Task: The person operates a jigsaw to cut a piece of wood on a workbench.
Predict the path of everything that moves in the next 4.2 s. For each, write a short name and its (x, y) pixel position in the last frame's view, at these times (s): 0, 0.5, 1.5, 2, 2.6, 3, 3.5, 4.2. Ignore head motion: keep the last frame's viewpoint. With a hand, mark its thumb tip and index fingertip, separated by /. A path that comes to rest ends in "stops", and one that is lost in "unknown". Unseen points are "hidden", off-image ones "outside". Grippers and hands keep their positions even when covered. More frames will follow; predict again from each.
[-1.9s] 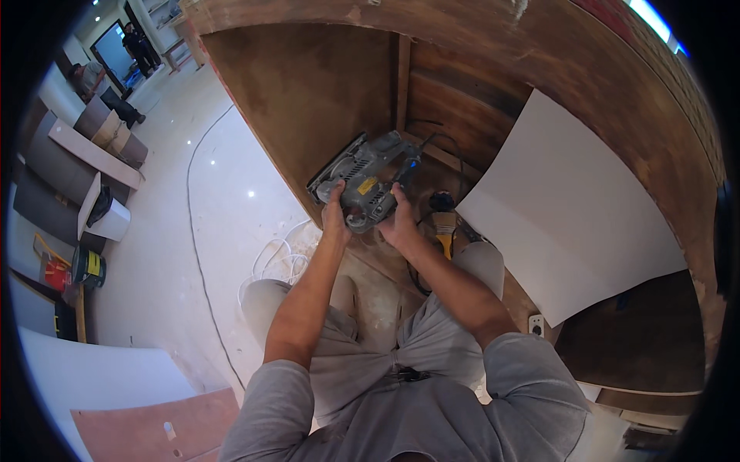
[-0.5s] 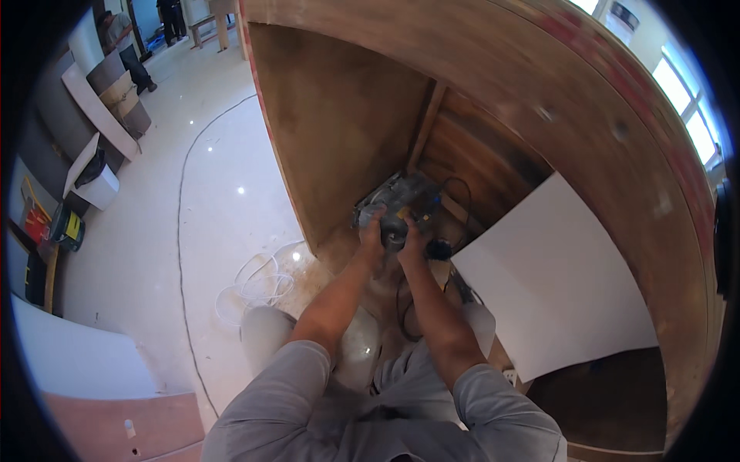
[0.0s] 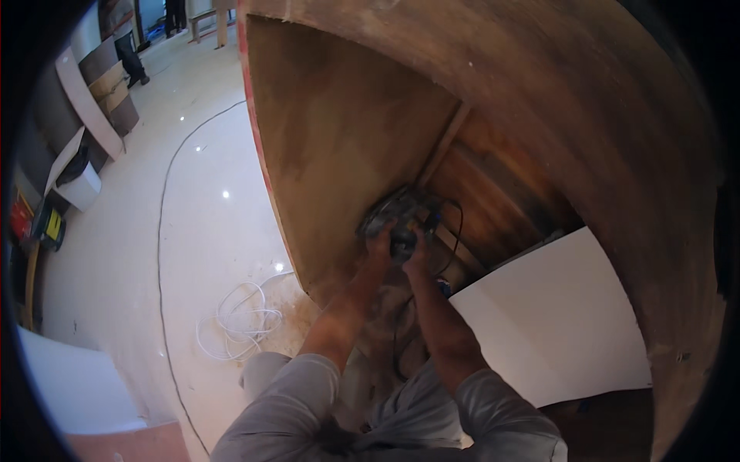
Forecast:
gray corded electric sander: (401, 218) (392, 202) (376, 196) (380, 210) (380, 226) (378, 226) (376, 235) (374, 234)
left hand: (375, 219)/(370, 216) (384, 222)/(375, 217) (258, 179)/(247, 191) (269, 183)/(257, 185) (278, 182)/(267, 185) (274, 181)/(259, 189) (282, 181)/(271, 175) (282, 178)/(271, 168)
right hand: (385, 241)/(398, 224) (407, 206)/(404, 201) (402, 192)/(395, 186) (401, 210)/(389, 208) (390, 235)/(383, 234) (388, 234)/(383, 235) (385, 241)/(380, 241) (383, 242)/(379, 242)

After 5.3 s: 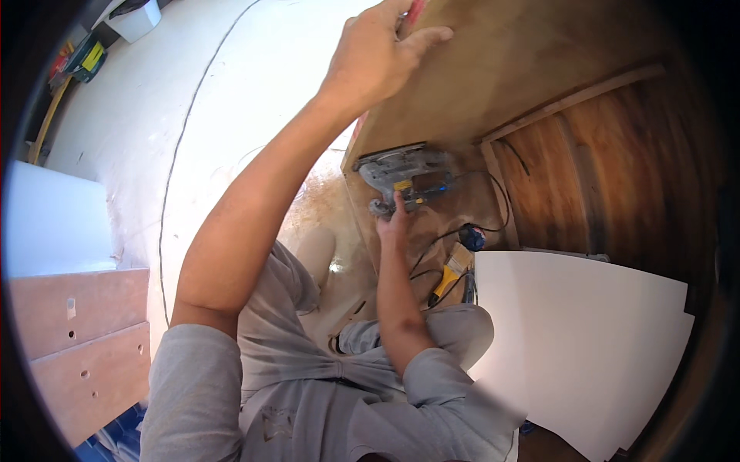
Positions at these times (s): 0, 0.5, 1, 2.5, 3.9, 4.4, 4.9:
gray corded electric sander: (401, 176) (418, 172) (462, 166) (477, 149) (581, 99) (598, 88) (630, 88)
left hand: (446, 30)/(425, 20) (453, 31)/(437, 19) (445, 37)/(426, 29) (440, 40)/(408, 39) (432, 48)/(408, 46) (430, 48)/(409, 41) (442, 49)/(416, 44)
right hand: (397, 192)/(411, 191) (420, 190)/(421, 186) (465, 178)/(461, 175) (488, 164)/(486, 160) (605, 120)/(607, 122) (630, 113)/(628, 110) (665, 111)/(657, 101)

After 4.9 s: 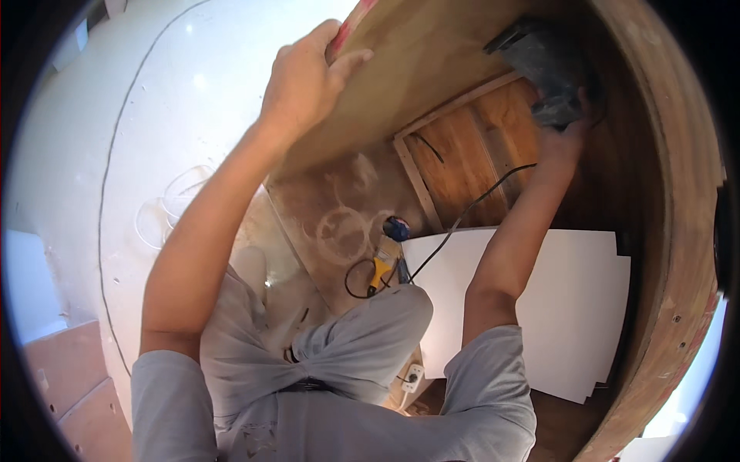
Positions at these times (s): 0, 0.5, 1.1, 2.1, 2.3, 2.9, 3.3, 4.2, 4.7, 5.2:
gray corded electric sander: (546, 69) (567, 61) (572, 50) (570, 54) (562, 51) (557, 50) (561, 50) (552, 64) (550, 55) (566, 52)
right hand: (582, 86)/(574, 77) (606, 89)/(593, 72) (626, 82)/(609, 60) (638, 101)/(623, 64) (635, 92)/(615, 63) (615, 85)/(603, 66) (623, 89)/(607, 59) (591, 87)/(577, 68) (590, 81)/(579, 64) (605, 78)/(593, 64)

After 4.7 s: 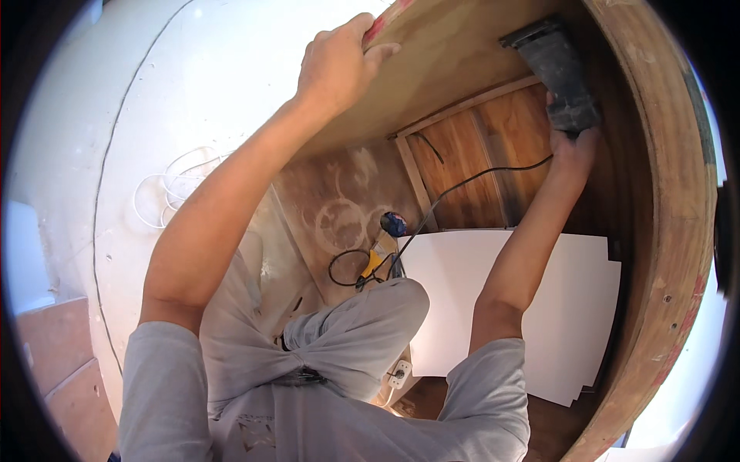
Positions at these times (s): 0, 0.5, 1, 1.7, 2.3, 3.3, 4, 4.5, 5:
gray corded electric sander: (556, 73) (572, 72) (564, 67) (544, 82) (531, 84) (510, 83) (536, 81) (515, 94) (496, 94)
left hand: (396, 48)/(365, 48) (400, 53)/(368, 50) (394, 48)/(363, 46) (390, 47)/(362, 46) (384, 45)/(355, 42) (377, 46)/(352, 42) (388, 49)/(360, 46) (391, 48)/(365, 45) (386, 48)/(361, 41)
right hand: (592, 100)/(583, 84) (606, 99)/(597, 84) (598, 102)/(591, 88) (579, 104)/(579, 109) (561, 104)/(554, 92) (538, 106)/(535, 100) (563, 106)/(562, 100) (542, 118)/(540, 110) (514, 114)/(513, 114)

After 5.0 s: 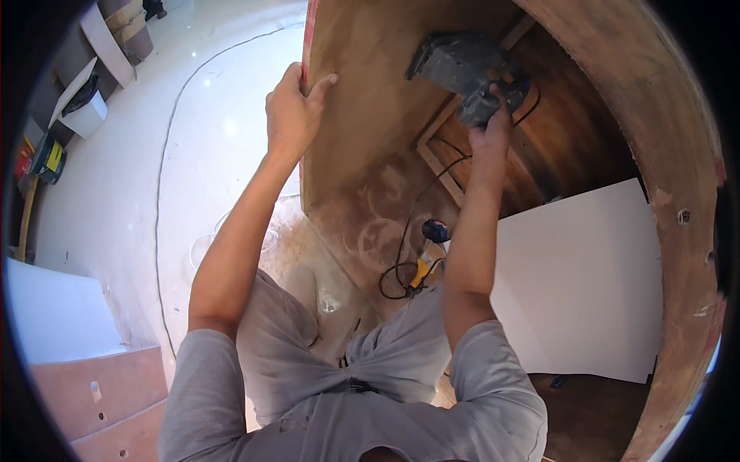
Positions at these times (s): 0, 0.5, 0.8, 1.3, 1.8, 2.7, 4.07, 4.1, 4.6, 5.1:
gray corded electric sander: (468, 72) (453, 86) (451, 73) (495, 21) (484, 43) (457, 72) (449, 63) (450, 57) (463, 77) (447, 101)
left hand: (332, 78)/(312, 81) (331, 78)/(309, 86) (332, 78)/(310, 86) (333, 76)/(310, 84) (334, 75)/(311, 83) (335, 77)/(313, 84) (334, 79)/(312, 84) (334, 78)/(313, 84) (320, 62)/(307, 88) (318, 64)/(304, 84)
right hand: (493, 84)/(495, 84) (474, 102)/(481, 101) (476, 90)/(494, 90) (556, 40)/(549, 34) (519, 62)/(516, 60) (454, 102)/(502, 92) (456, 82)/(494, 84) (462, 77)/(498, 78) (469, 97)/(490, 96) (457, 113)/(468, 114)

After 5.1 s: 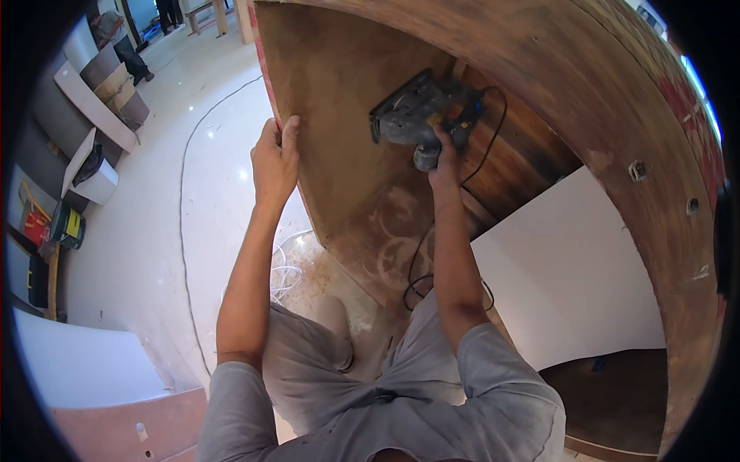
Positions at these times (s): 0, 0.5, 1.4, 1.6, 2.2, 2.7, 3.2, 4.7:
gray corded electric sander: (424, 115) (426, 108) (419, 128) (412, 137) (418, 135) (408, 128) (419, 100) (423, 77)
left hand: (292, 118)/(287, 136) (380, 207)/(363, 190) (433, 141)/(425, 145) (423, 144)/(417, 148) (438, 158)/(418, 147) (446, 156)/(454, 136) (457, 122)/(458, 107) (494, 79)/(510, 63)
right hand: (436, 125)/(448, 122) (443, 116)/(450, 117) (448, 133)/(444, 133) (444, 140)/(436, 138) (448, 155)/(439, 143) (457, 137)/(441, 125) (444, 145)/(456, 141) (437, 117)/(476, 111)

